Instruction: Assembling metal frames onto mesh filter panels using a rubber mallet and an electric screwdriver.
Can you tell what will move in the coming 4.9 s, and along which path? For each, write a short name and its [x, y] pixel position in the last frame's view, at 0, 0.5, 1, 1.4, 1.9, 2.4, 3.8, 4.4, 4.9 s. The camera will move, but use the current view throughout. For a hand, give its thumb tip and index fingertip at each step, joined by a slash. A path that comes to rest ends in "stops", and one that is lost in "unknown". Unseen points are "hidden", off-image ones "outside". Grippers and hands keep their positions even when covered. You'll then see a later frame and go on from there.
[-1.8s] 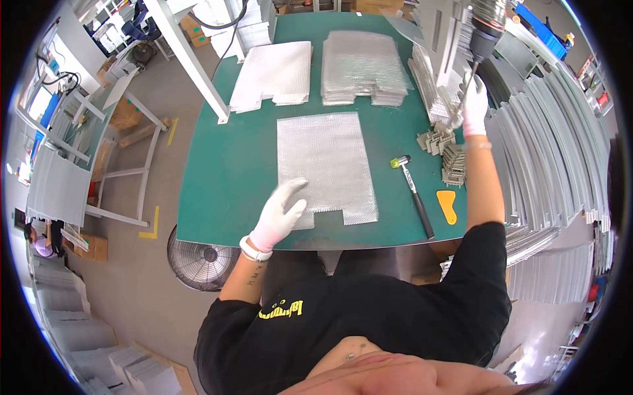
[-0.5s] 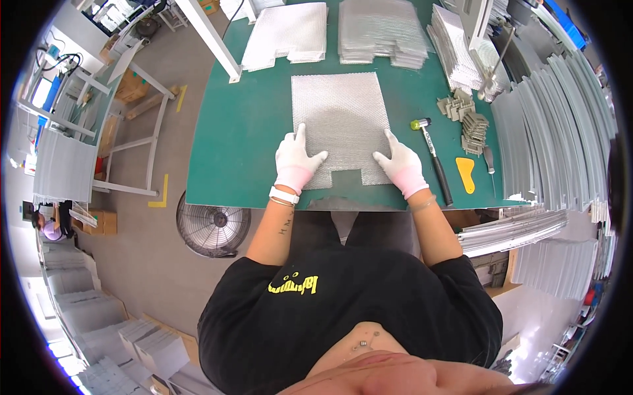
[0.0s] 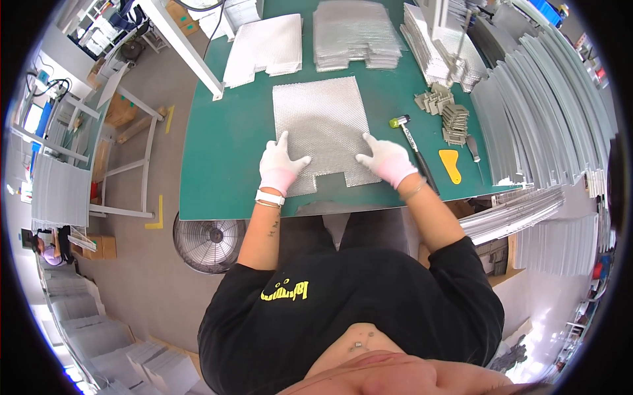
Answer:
silver mesh filter panel: [323, 133] [328, 153] [329, 158] [331, 162] [331, 162] [331, 161] [338, 178] [342, 173] [349, 167]
gray plastic latch: hidden [456, 122] [348, 234] [344, 225] [342, 225] [340, 226] [368, 234] [357, 224] [350, 205]
left hand: [306, 160]/[283, 132] [312, 180]/[298, 151] [313, 223]/[323, 227] [320, 217]/[324, 215] [325, 220]/[329, 219] [333, 223]/[338, 223] [369, 217]/[372, 189] [274, 151]/[278, 147] [354, 244]/[367, 213]
right hand: [363, 152]/[371, 133] [454, 116]/[459, 110] [352, 234]/[350, 230] [350, 223]/[344, 220] [345, 224]/[341, 218] [360, 212]/[355, 217] [378, 215]/[370, 214] [376, 171]/[393, 154] [476, 229]/[495, 233]

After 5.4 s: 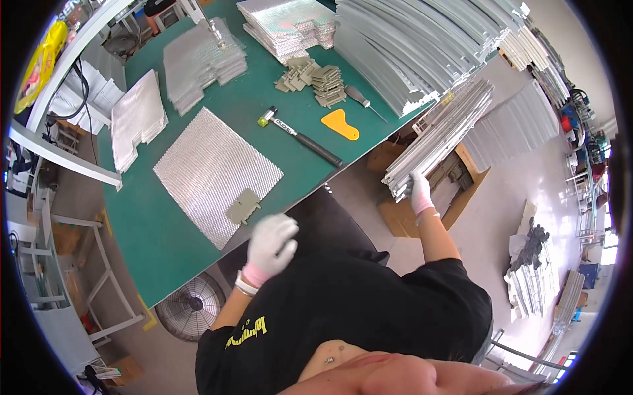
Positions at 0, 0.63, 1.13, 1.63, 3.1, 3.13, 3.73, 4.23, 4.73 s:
silver mesh filter panel: [217, 176] [217, 176] [217, 176] [217, 176] [231, 171] [226, 170] [208, 149] stops
gray plastic latch: [242, 206] [242, 206] [242, 206] [242, 206] [250, 211] [247, 210] [226, 182] [226, 183] [231, 182]
bendable metal frame strip: [440, 143] [439, 136] [363, 185] [267, 275] [329, 195] [328, 195] [328, 210] [331, 212] [324, 201]
left hand: [293, 241]/[295, 228] [317, 218]/[320, 212] [306, 220]/[311, 199] [142, 293]/[145, 284] [283, 183]/[298, 174] [279, 179]/[293, 170] [257, 150]/[264, 142] [257, 152]/[265, 145] [201, 216]/[198, 206]
right hand: [411, 171]/[409, 177] [393, 162]/[397, 168] [284, 246]/[267, 261] [482, 123]/[469, 123] [323, 197]/[319, 166] [320, 194]/[316, 164] [297, 177]/[289, 158] [295, 178]/[284, 161] [255, 145]/[258, 145]

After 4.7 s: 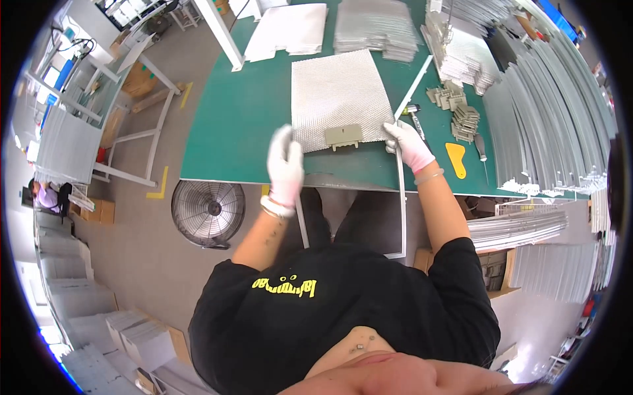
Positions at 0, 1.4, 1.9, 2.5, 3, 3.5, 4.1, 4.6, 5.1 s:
silver mesh filter panel: [339, 101] outside outside [328, 34] [325, 55] [327, 98] [323, 123] [341, 223] [331, 170]
gray plastic latch: [343, 135] [307, 84] [329, 76] [327, 129] [323, 139] [325, 156] [313, 147] [334, 153] [309, 114]
bendable metal frame strip: [403, 207] [313, 166] [321, 167] [324, 168] [319, 162] [325, 162] [313, 146] [352, 150] [334, 125]
left hand: [302, 141]/[303, 132] [215, 104]/[217, 88] [259, 83]/[253, 66] [268, 129]/[267, 112] [244, 107]/[240, 107] [271, 139]/[270, 132] [231, 120]/[236, 107] [322, 203]/[335, 174] [213, 203]/[251, 191]
right hand: [384, 123]/[385, 125] [395, 72]/[407, 85] [402, 80]/[414, 93] [400, 109]/[399, 89] [404, 103]/[420, 120] [387, 129]/[388, 117] [418, 82]/[408, 73] [429, 269]/[429, 245] [431, 154]/[432, 160]

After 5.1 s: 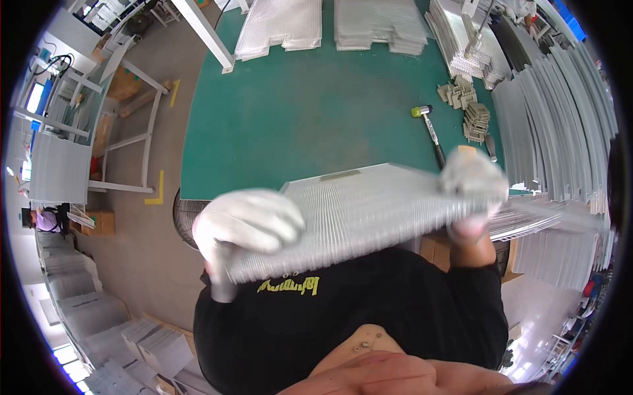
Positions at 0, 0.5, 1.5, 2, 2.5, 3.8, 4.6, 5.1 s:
silver mesh filter panel: [356, 212] [359, 235] [353, 231] [338, 148] [335, 148] [312, 149] [321, 110] [298, 108]
gray plastic latch: [340, 176] [335, 180] [337, 179] [332, 182] [336, 190] [316, 204] [280, 180] [275, 142]
bendable metal frame strip: [361, 169] [343, 172] [346, 173] [337, 184] [331, 94] [289, 93] [338, 53] [292, 88]
rubber mallet with black handle: [435, 141] [435, 141] [435, 141] [435, 141] [435, 141] [435, 141] [435, 141] [470, 158]
left hand: [233, 269]/[270, 245] [286, 288]/[307, 270] [294, 221]/[294, 193] [245, 155]/[239, 141] [245, 143]/[236, 131] [228, 116]/[209, 97] [247, 69]/[247, 43] [429, 139]/[441, 139]
right hand: [465, 202]/[459, 195] [474, 256]/[467, 233] [461, 244]/[460, 221] [451, 128]/[443, 104] [448, 109]/[450, 64] [382, 110]/[327, 88] [439, 151]/[449, 129] [471, 188]/[472, 167]

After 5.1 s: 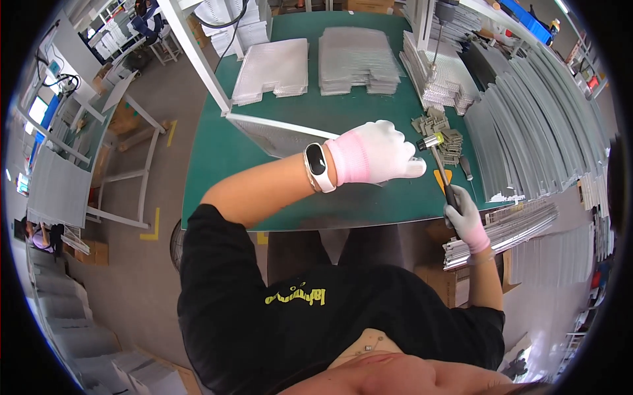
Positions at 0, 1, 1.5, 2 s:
silver mesh filter panel: [292, 143] [319, 133] stops
gray plastic latch: [274, 167] [269, 131] stops
bendable metal frame strip: [287, 126] [316, 107] stops
rubber mallet with black handle: [444, 178] [491, 152] [431, 177] [423, 177]
left hand: [400, 161]/[410, 161] [419, 148]/[415, 113] [422, 151]/[412, 136] [419, 150]/[403, 153]
right hand: [449, 206]/[448, 187] [498, 188]/[501, 156] [440, 195]/[439, 170] unknown

